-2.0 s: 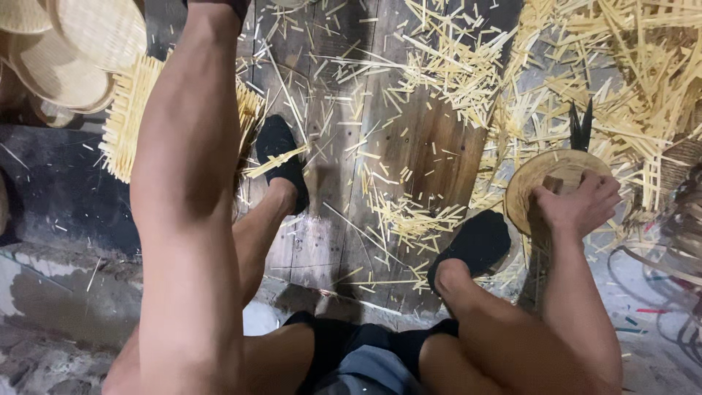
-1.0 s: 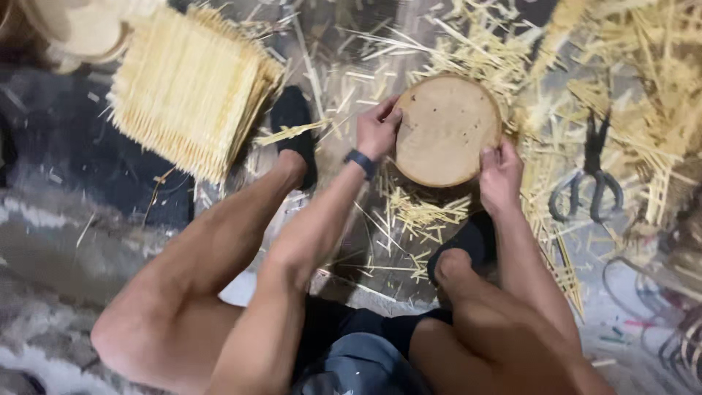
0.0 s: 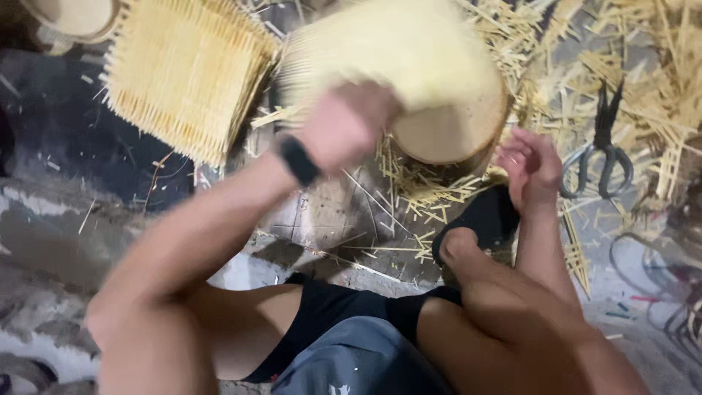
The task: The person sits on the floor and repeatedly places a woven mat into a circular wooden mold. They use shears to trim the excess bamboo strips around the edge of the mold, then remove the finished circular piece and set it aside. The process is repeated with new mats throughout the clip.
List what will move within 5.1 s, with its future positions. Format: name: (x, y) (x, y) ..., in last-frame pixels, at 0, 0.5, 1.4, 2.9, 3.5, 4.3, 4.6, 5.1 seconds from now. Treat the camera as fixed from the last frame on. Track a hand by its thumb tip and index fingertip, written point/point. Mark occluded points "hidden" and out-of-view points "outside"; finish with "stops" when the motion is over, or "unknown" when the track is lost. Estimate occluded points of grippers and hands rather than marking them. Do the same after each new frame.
woven bamboo mat: (378, 55) (471, 108) (472, 129) stops
thin bamboo hoop: hidden hidden outside (526, 115) (483, 124) (453, 130) (573, 211) outside
left hand: (356, 126)/(374, 110) (395, 107)/(383, 90) (357, 68)/(345, 55) (441, 66)/(453, 96) (426, 76)/(422, 105) (414, 85)/(427, 102) (433, 102)/(428, 86) (435, 117)/(432, 105)
right hand: (536, 137)/(517, 135) (497, 133)/(508, 127) outside (675, 97)/(659, 149) (583, 99)/(581, 139) (533, 137)/(521, 132) unknown

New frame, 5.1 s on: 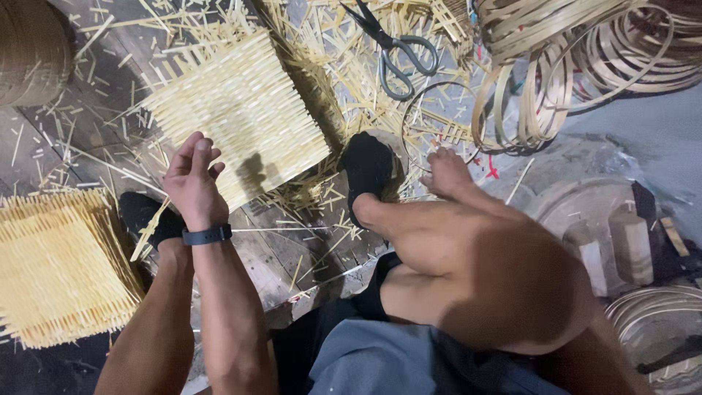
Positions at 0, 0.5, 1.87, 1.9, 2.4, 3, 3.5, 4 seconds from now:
thin bamboo hoop: (442, 127) (312, 78) (235, 238) (237, 236) (159, 115) (203, 131) (248, 119) (252, 122)
left hand: (204, 143)/(200, 136) (206, 119)/(227, 94) (95, 114)/(195, 163) (93, 117)/(194, 164) (91, 135)/(122, 130) (124, 128)/(151, 144) (209, 142)/(202, 139) (212, 144)/(204, 142)
right hand: (427, 173)/(432, 163) (394, 50)/(388, 56) (186, 155)/(177, 155) (188, 151)/(178, 152) (232, 12)/(236, 44) (260, 61)/(274, 72) (298, 85)/(292, 76) (299, 85)/(302, 81)

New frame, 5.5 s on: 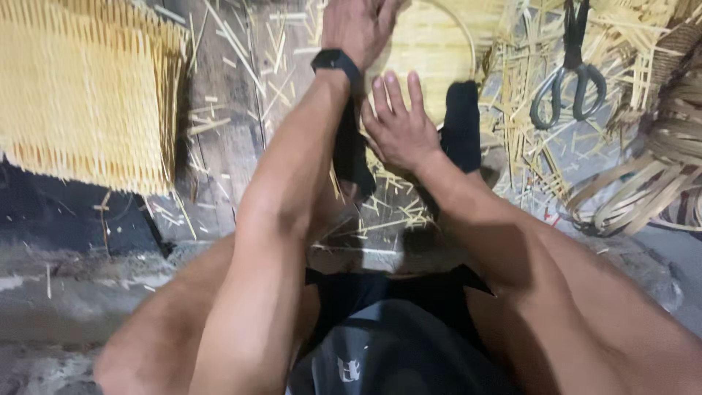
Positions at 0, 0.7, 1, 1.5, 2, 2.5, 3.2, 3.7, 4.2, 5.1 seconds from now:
round wooden mold: hidden hidden hidden hidden hidden (452, 51) (403, 85) (427, 75) (408, 69) (430, 83)
woven bamboo mat: (422, 66) (410, 69) (413, 81) (405, 75) (408, 76) (446, 103) (418, 97) (432, 87) (423, 75) (443, 89)
thin bamboo hoop: (419, 64) (410, 72) (411, 82) (403, 77) (406, 75) hidden hidden hidden hidden hidden
large metal shears: (570, 68) (570, 68) (570, 68) (570, 68) (570, 68) (570, 68) (570, 68) (570, 68) (554, 83) (489, 63)
left hand: (392, 1)/(386, 1) outside outside/(398, 12) (341, 26)/(324, 19) (349, 33)/(344, 57) (408, 92)/(422, 84) (301, 102)/(292, 83) (422, 90)/(383, 63) (430, 98)/(372, 48) (411, 95)/(425, 39)
right hand: (365, 137)/(363, 99) (402, 72)/(403, 35) outside/(448, 39) outside/(391, 13) outside (613, 127)/(620, 125) (385, 110)/(415, 33) (497, 51)/(525, 25) (539, 126)/(552, 111) (504, 79)/(520, 72)

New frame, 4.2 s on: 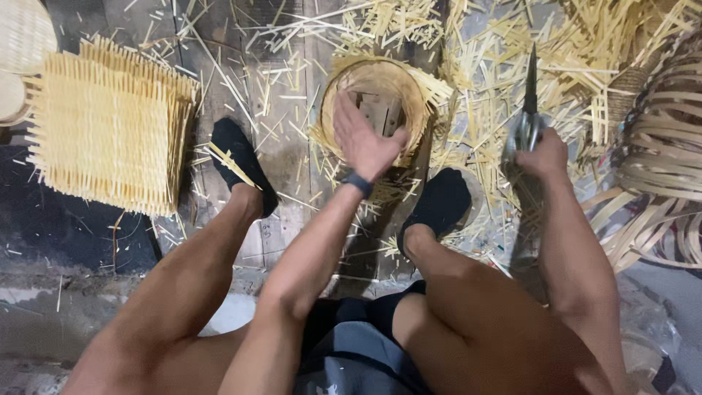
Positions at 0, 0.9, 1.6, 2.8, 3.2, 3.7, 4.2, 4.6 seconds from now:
round wooden mold: (374, 108) (395, 119) (392, 126) (389, 124) (397, 133) (386, 134) stops
woven bamboo mat: (378, 113) (395, 125) (390, 133) (386, 128) (389, 133) (380, 133) stops
large metal shears: (529, 115) (459, 99) (454, 101) (450, 98) (446, 98) (444, 103) (456, 102) (455, 103)
left hand: (398, 132)/(340, 90) (382, 129)/(386, 82) (400, 142)/(373, 93) (409, 151)/(364, 101) (400, 166)/(388, 98) (388, 179)/(394, 104) (382, 163)/(382, 102) (396, 173)/(388, 105)
right hand: (518, 156)/(532, 142) (474, 113)/(490, 106) (461, 120)/(483, 102) (452, 113)/(475, 94) (454, 107)/(480, 97) (459, 120)/(481, 117) (470, 117)/(484, 117) (477, 119)/(489, 116)

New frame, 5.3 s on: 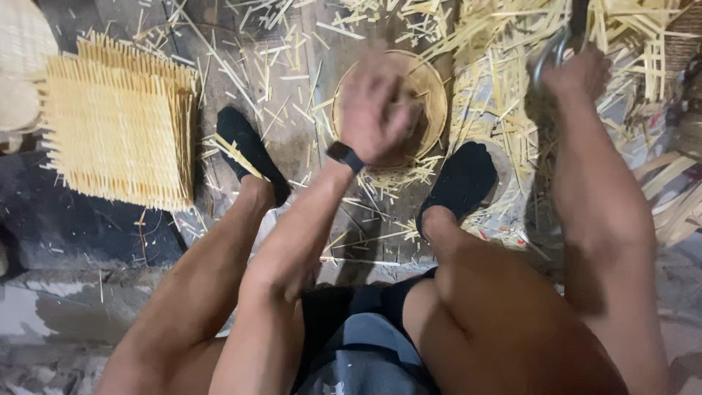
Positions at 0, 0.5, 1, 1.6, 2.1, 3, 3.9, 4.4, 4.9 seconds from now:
round wooden mold: (395, 109) (396, 122) (396, 122) (401, 108) (397, 102) (488, 94) (559, 81) (558, 84) (559, 78)
woven bamboo mat: (392, 111) (396, 125) (396, 125) (401, 110) (397, 104) (369, 83) (389, 3) hidden hidden
left hand: (411, 106)/(400, 68) (400, 62)/(404, 56) (350, 94)/(339, 100) (348, 127)/(355, 126) (363, 137)/(364, 146) (305, 55)/(321, 81) (350, 98)/(363, 67) unknown
right hand: (533, 66)/(588, 58) (440, 114)/(447, 113) (438, 144)/(445, 138) (445, 142)/(444, 142) (435, 132)/(441, 136) (513, 96)/(508, 72) (545, 88)/(610, 60) (547, 86)/(616, 65) (550, 80)/(616, 58)

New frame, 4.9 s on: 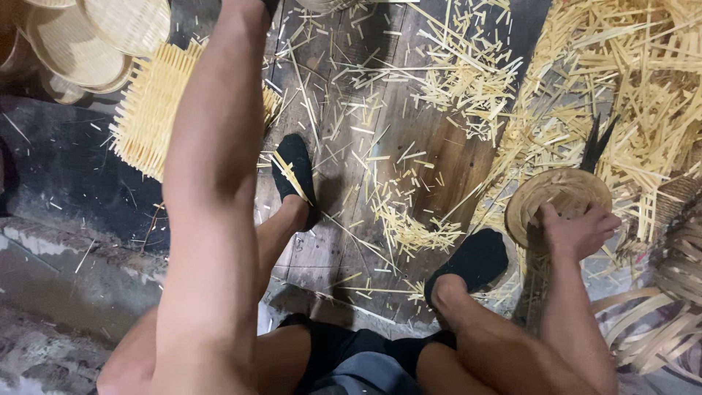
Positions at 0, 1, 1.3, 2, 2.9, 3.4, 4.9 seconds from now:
round wooden mold: (557, 206) (414, 160) (414, 160) (414, 160) hidden hidden hidden
woven bamboo mat: (151, 110) (151, 110) (189, 117) (182, 123) (437, 161) (434, 161) (442, 182)
left hand: (327, 12)/outside (245, 133)/(221, 108) (224, 132)/(219, 135) (229, 155)/(209, 155) (397, 222)/(419, 206) (376, 163)/(369, 152) (419, 140)/(419, 114)
right hand: (546, 207)/(594, 208) (485, 187)/(492, 171) (410, 367)/(387, 345) (443, 235)/(440, 195) (477, 184)/(477, 181) (469, 186)/(478, 178) outside

